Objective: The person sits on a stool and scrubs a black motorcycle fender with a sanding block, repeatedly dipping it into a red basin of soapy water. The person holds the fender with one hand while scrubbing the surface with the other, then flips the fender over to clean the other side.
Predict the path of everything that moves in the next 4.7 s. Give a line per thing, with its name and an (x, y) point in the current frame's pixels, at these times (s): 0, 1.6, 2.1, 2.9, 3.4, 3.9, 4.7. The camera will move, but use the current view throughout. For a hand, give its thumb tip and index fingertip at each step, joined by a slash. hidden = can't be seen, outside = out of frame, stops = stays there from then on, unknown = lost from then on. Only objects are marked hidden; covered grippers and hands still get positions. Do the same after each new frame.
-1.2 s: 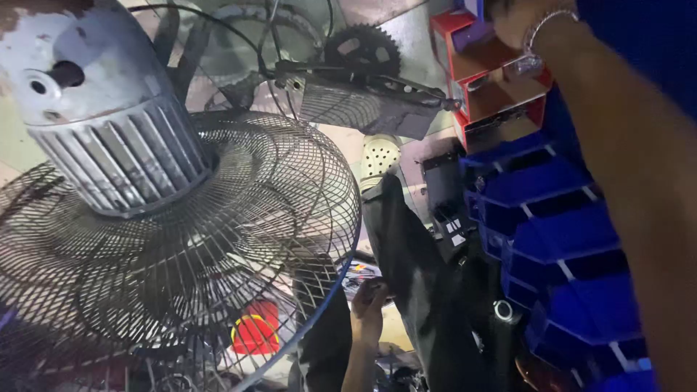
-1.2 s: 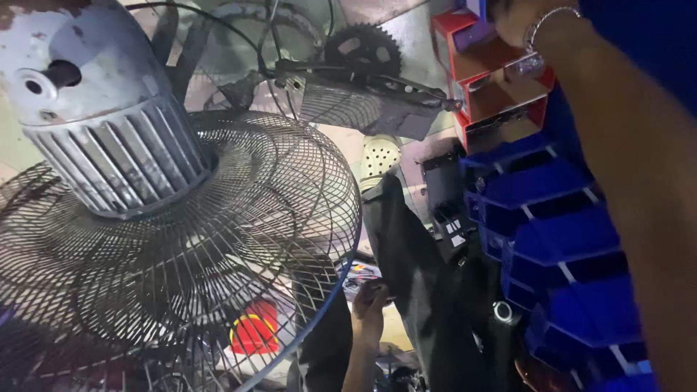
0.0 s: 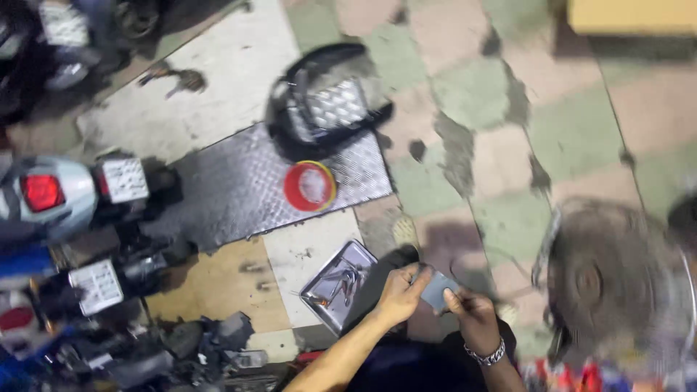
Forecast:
blue plastic stool: hidden (139, 195) (366, 177) (343, 79) (345, 37) (545, 10) (327, 140)
gray sanding pad: (438, 291) (233, 87) (233, 122) (210, 214) (270, 135) outside (517, 4)
left hand: (429, 269)/(428, 281) (233, 91)/(228, 75) (240, 123)/(231, 130) (216, 207)/(222, 214) (279, 127)/(276, 135) outside (520, 2)/outside
right hand: (448, 293)/(444, 308) (165, 161)/(171, 163) (339, 180)/(340, 176) (385, 106)/(384, 101) (379, 62)/(380, 68) (513, 36)/(494, 63) (336, 150)/(331, 155)

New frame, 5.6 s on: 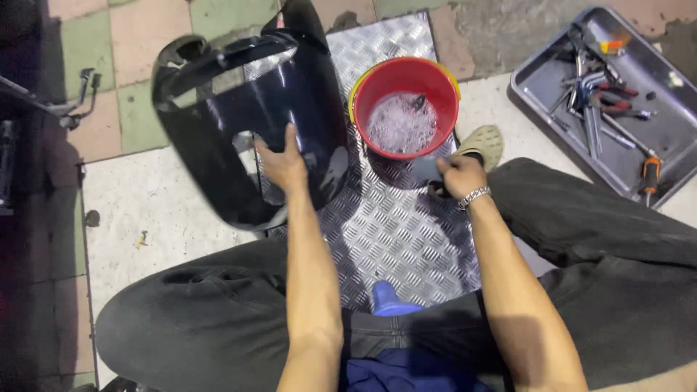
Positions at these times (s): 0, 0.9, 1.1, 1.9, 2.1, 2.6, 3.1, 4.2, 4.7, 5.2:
black motorcycle fender: (256, 125) (290, 80) (293, 82) (297, 91) (293, 97) (289, 98) (281, 120) (282, 119) (286, 117) (283, 113)
gray sanding pad: (429, 170) hidden hidden (372, 76) (371, 70) (371, 69) (367, 92) (363, 102) (356, 86) (371, 94)
left hand: (293, 124)/(266, 140) (339, 84)/(313, 76) (339, 97)/(331, 92) (374, 125)/(362, 116) (375, 124)/(360, 118) (374, 122)/(359, 114) (375, 137)/(360, 134) (380, 124)/(365, 124) stops
right hand: (435, 162)/(441, 165) (419, 125)/(413, 117) (408, 131)/(411, 136) (372, 91)/(370, 65) (379, 88)/(365, 64) (391, 80)/(364, 67) (383, 117)/(361, 99) (382, 123)/(361, 101) (374, 100)/(354, 84) (384, 115)/(367, 97)

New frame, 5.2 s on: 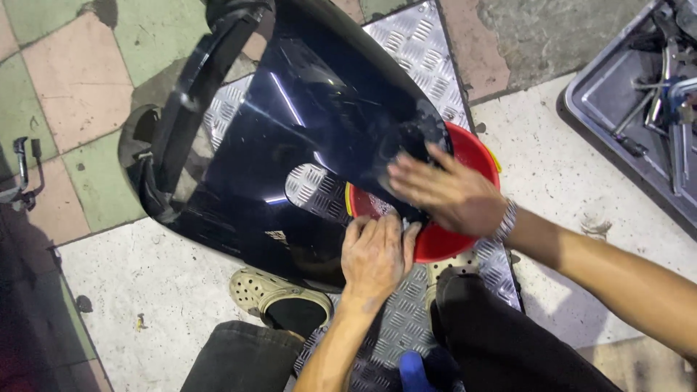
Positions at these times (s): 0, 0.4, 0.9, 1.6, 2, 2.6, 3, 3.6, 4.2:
black motorcycle fender: (285, 142) (288, 143) (284, 143) (283, 138) (285, 141) (282, 142) (286, 134) (297, 135) (319, 148)
gray sanding pad: (399, 174) (378, 163) (420, 137) (418, 122) (419, 155) (397, 114) (424, 161) (439, 186) (430, 138)
left hand: (419, 224)/(398, 221) (415, 227)/(397, 222) (414, 228)/(391, 226) (412, 216)/(379, 218) (413, 218)/(377, 216) (415, 219)/(382, 222) (401, 211)/(381, 212) (396, 213)/(377, 221) (403, 217)/(394, 234)
right hand: (421, 201)/(394, 184) (403, 184)/(374, 164) (427, 172)/(412, 143) (413, 155)/(412, 126) (411, 171)/(408, 142) (397, 140)/(392, 108) (419, 178)/(418, 147) (427, 203)/(432, 172) (418, 176)/(427, 141)

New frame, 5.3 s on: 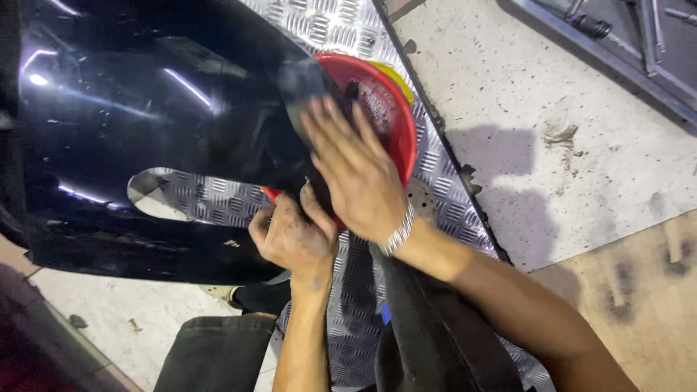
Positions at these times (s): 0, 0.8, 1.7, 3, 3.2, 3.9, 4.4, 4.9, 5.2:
black motorcycle fender: (163, 136) (173, 130) (175, 146) (151, 158) (150, 161) (159, 160) (157, 161) (160, 163) (150, 144)
gray sanding pad: (308, 118) (310, 123) (331, 157) (300, 127) (286, 112) (301, 149) (301, 127) (303, 112) (306, 85)
left hand: (302, 185)/(298, 196) (300, 185)/(300, 202) (316, 200)/(251, 209) (297, 189)/(223, 206) (294, 192)/(223, 210) (297, 195)/(233, 206) (297, 192)/(234, 205) (298, 194)/(232, 203) (275, 175)/(226, 185)
right hand: (312, 149)/(301, 102) (312, 157)/(306, 109) (341, 196)/(329, 151) (304, 166)/(293, 117) (287, 149)/(278, 101) (307, 182)/(294, 139) (308, 168)/(298, 123) (311, 140)/(302, 101) (312, 131)/(301, 86)

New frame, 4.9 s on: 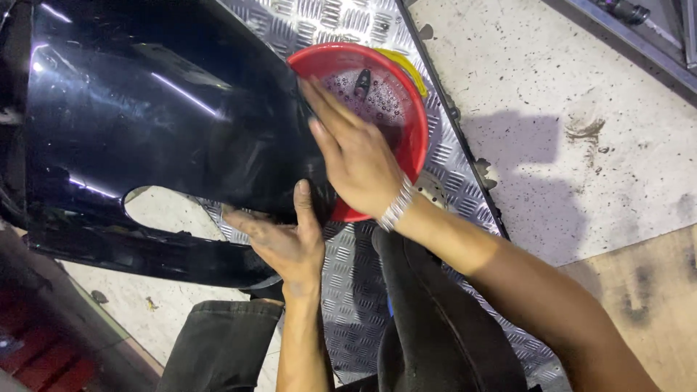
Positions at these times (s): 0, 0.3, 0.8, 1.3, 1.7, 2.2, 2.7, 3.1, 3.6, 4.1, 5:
black motorcycle fender: (163, 147) (153, 128) (157, 122) (168, 122) (164, 122) (164, 122) (170, 111) (178, 101) (183, 96) (185, 101) (178, 91)
gray sanding pad: (308, 96) (312, 67) (317, 115) (314, 103) (321, 117) (331, 108) (334, 139) (347, 87) (345, 126) (330, 50) (336, 94)
left hand: (303, 180)/(236, 189) (278, 161)/(230, 170) (280, 147)/(243, 154) (318, 193)/(284, 156) (317, 192)/(283, 152) (320, 188)/(286, 154) (327, 162)/(296, 143) (328, 148)/(303, 147) (326, 159)/(304, 158) (325, 176)/(303, 175) (309, 147)/(291, 157)
right hand: (315, 126)/(307, 85) (317, 116)/(306, 68) (322, 155)/(310, 108) (337, 142)/(299, 111) (332, 158)/(318, 112) (336, 152)/(323, 108) (335, 171)/(328, 132) (338, 125)/(341, 80) (342, 150)/(343, 106) (340, 81)/(330, 44) (337, 127)/(325, 81)

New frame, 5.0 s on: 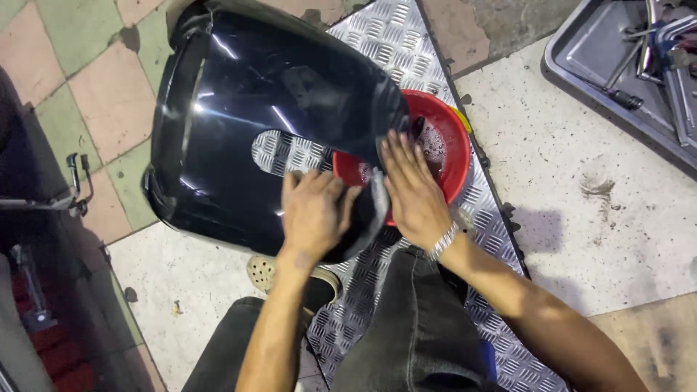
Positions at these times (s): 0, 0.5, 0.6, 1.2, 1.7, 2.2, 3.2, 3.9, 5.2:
black motorcycle fender: (272, 131) (257, 136) (254, 139) (259, 152) (275, 137) (275, 134) (260, 139) stops
gray sanding pad: (389, 149) (388, 134) (388, 131) (388, 110) (388, 120) (387, 176) (399, 166) (389, 159) (371, 171)
left hand: (361, 186)/(344, 192) (349, 157)/(333, 167) (349, 157)/(335, 166) (349, 168)/(329, 169) (351, 164)/(335, 168) (348, 166)/(334, 171) (346, 164)/(331, 169) (346, 161)/(330, 168) (344, 168)/(331, 164)
right hand: (385, 174)/(382, 138) (407, 173)/(412, 173) (408, 170)/(411, 168) (393, 130)/(379, 102) (371, 161)/(385, 123) (362, 201)/(385, 163) (380, 196)/(381, 157) (371, 189)/(376, 147) (358, 192)/(365, 153)

